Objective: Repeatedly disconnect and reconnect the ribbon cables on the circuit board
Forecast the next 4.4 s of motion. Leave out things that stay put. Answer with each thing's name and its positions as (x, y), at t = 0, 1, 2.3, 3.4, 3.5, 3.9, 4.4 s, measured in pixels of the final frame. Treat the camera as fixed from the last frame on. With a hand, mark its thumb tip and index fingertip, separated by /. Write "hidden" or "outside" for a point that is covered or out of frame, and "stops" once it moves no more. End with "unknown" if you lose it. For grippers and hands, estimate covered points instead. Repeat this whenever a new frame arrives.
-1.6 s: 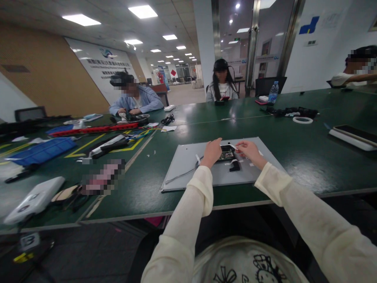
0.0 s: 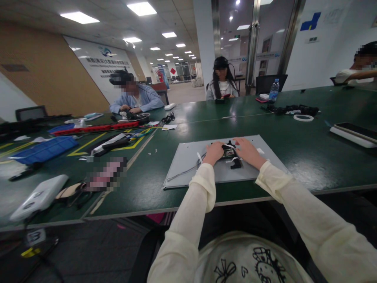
gray flat display panel: (224, 161) (224, 161) (224, 161) (266, 146) (271, 145) (288, 144) (295, 144)
circuit board in black frame: (227, 152) (226, 151) (224, 152) (262, 137) (266, 136) (281, 137) (287, 137)
short white ribbon cable: (230, 146) hidden (222, 144) (264, 131) (269, 131) (285, 131) (291, 131)
left hand: (220, 148)/(225, 146) (221, 148)/(225, 146) (202, 138)/(205, 133) (206, 143)/(208, 140) (207, 143)/(209, 142) (215, 145)/(214, 152) (218, 148)/(216, 155)
right hand: (237, 148)/(232, 141) (228, 153)/(226, 145) (223, 183)/(212, 173) (238, 145)/(238, 142) (242, 143)/(242, 141) (253, 138)/(255, 138) (259, 137)/(261, 136)

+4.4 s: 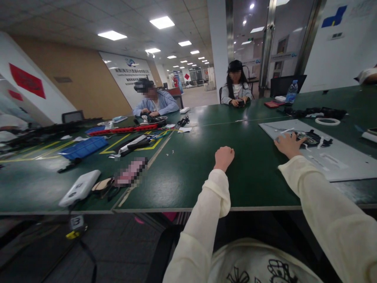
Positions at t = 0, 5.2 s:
circuit board in black frame: (309, 140) (243, 151)
short white ribbon cable: (315, 134) (246, 140)
left hand: (233, 149)/(231, 156) (240, 146)/(238, 142)
right hand: (276, 140)/(278, 139) (250, 145)/(253, 146)

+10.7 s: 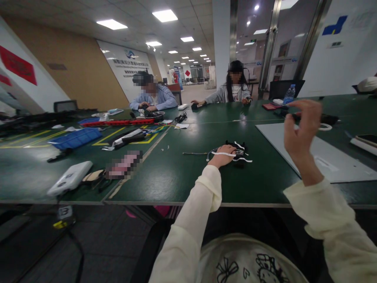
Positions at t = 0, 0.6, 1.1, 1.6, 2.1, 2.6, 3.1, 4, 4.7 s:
gray flat display panel: (315, 151) (312, 151) (307, 151) (279, 153) (254, 159) (252, 160) (249, 159) (236, 161) (236, 161)
circuit board in black frame: (237, 153) (237, 153) (236, 150) (231, 139) (229, 140) (237, 150) (233, 149) (227, 156) (233, 152)
short white ribbon cable: (239, 145) (239, 146) (238, 143) (234, 130) (232, 131) (242, 145) (239, 143) (228, 149) (234, 144)
long white strip: (224, 154) (224, 155) (222, 151) (218, 147) (217, 147) (223, 153) (198, 151) (209, 157) hidden
left hand: (235, 151)/(237, 149) (239, 159)/(237, 150) (237, 157)/(237, 148) (233, 148)/(233, 137) (232, 148)/(232, 137) (239, 155)/(239, 143) (209, 149)/(204, 148) (224, 163)/(219, 145) unknown
right hand: (280, 119)/(281, 109) (277, 143)/(283, 144) (272, 146)/(274, 145) (249, 153)/(250, 148) (240, 175)/(233, 163) (271, 172)/(266, 161) (274, 166)/(270, 158) (252, 154)/(247, 149) (242, 142)/(237, 142)

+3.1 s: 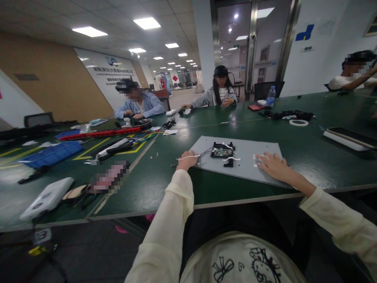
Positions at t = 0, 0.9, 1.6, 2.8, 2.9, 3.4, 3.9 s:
gray flat display panel: (237, 160) (224, 163) stops
circuit board in black frame: (222, 152) (216, 159) (223, 154) stops
short white ribbon cable: (227, 145) (216, 152) (223, 147) (225, 148) (226, 148) (227, 142) (224, 140)
long white strip: (188, 156) (198, 161) hidden (208, 160) stops
left hand: (198, 154)/(193, 153) (212, 166)/(207, 149) unknown
right hand: (259, 164)/(256, 157) (239, 155)/(234, 150) (229, 144)/(225, 144) (232, 150)/(232, 145) (232, 149)/(232, 145) (233, 140)/(233, 139) (231, 140)/(231, 139)

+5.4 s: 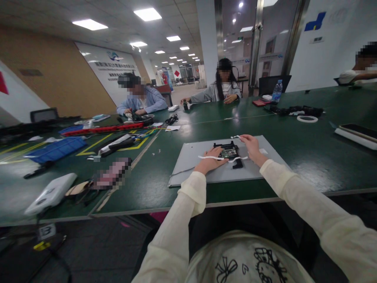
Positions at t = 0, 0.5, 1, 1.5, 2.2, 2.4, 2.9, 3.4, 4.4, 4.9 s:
short white ribbon cable: (235, 137) (232, 138) (229, 136) (227, 136) (229, 138) (231, 143) stops
long white strip: (211, 157) (212, 157) (211, 157) (206, 151) (208, 138) (215, 139) (220, 142) (222, 147) stops
left hand: (228, 160)/(225, 149) (228, 160)/(224, 149) (226, 159)/(225, 149) (221, 145)/(220, 140) (221, 133)/(221, 134) (222, 136)/(223, 138) (225, 141)/(225, 137) (230, 146)/(228, 149) stops
right hand: (240, 137)/(240, 138) (237, 138)/(237, 138) (234, 138)/(235, 138) (234, 138)/(234, 137) (236, 140)/(235, 140) (237, 145)/(236, 144) (238, 146)/(237, 145) (238, 146)/(237, 146) (238, 149)/(237, 147) (241, 149)/(240, 147)

